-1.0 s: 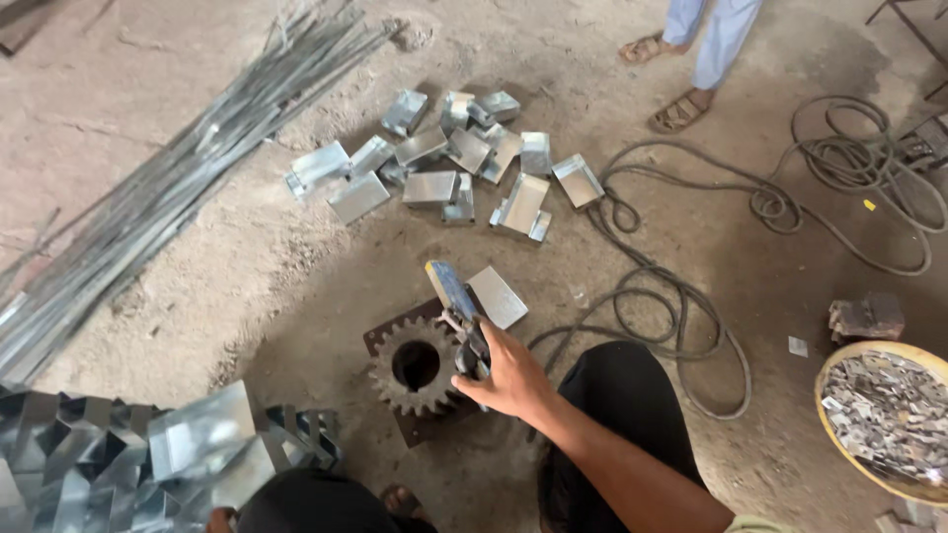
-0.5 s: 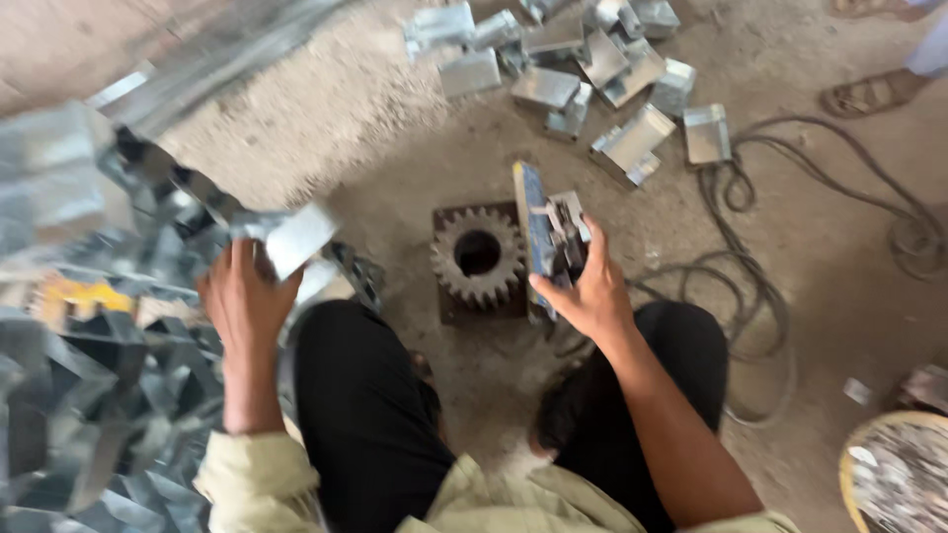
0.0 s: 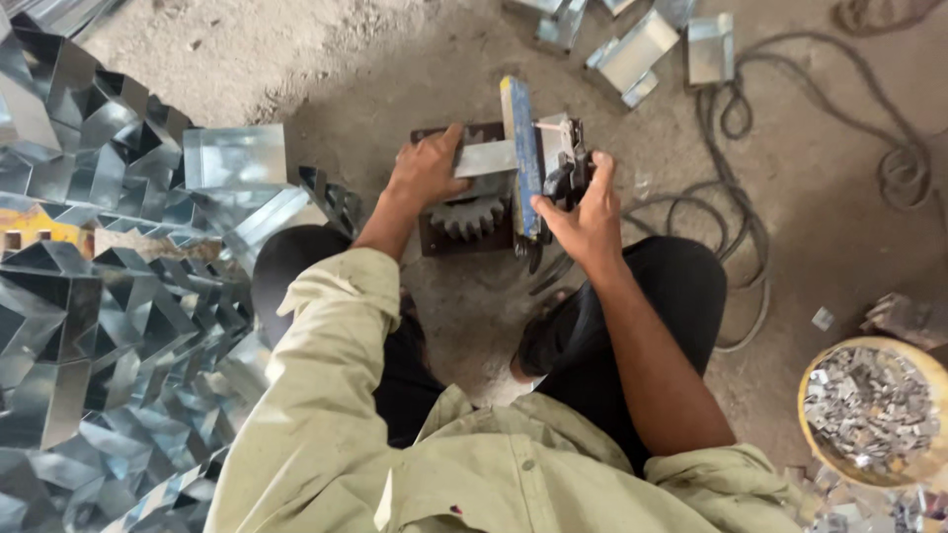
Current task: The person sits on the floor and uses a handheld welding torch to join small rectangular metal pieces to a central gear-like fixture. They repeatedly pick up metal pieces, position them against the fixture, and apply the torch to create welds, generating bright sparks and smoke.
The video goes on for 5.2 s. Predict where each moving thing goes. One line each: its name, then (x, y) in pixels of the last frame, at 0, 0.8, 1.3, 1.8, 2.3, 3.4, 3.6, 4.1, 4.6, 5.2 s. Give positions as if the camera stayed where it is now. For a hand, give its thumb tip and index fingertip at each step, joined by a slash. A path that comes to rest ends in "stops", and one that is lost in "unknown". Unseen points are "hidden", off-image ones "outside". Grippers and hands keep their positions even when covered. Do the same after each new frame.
black welding electrode holder: (570, 175) (561, 176) (549, 177) (556, 170) (562, 160) (559, 190) (558, 183) (553, 188) (551, 188) (565, 193)
left hand: (468, 186)/(457, 129) (563, 305)/(578, 266) outside outside outside outside outside (365, 105)/(367, 94) (381, 121)/(382, 111) (398, 131)/(399, 117)
right hand: (537, 199)/(592, 156) (528, 200)/(571, 156) (519, 202)/(564, 156) (526, 190)/(575, 142) (530, 174)/(581, 128) (522, 212)/(568, 167) (524, 206)/(576, 161) (523, 206)/(575, 160) (524, 208)/(572, 161) (559, 180)/(552, 186)

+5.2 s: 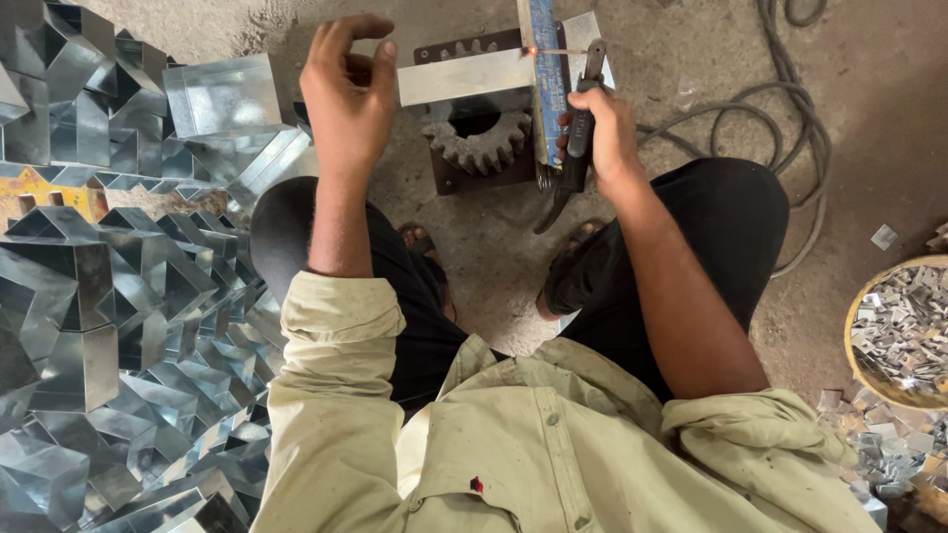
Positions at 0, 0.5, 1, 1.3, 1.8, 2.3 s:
black welding electrode holder: (584, 116) (577, 102) (577, 95) (575, 92) (597, 103) (603, 95)
folded rectangular sheet-metal piece: (464, 77) (464, 77) (464, 77) (464, 77) (464, 77) (482, 10)
left hand: (384, 46)/(385, 28) (402, 52)/(400, 32) (405, 48)/(402, 31) (404, 45)/(404, 29) (449, 43)/outside (480, 52)/(452, 27)
right hand: (577, 100)/(568, 108) (550, 125)/(599, 61) (545, 133)/(600, 65) (546, 132)/(597, 66) (561, 124)/(608, 77) (561, 124)/(615, 68)

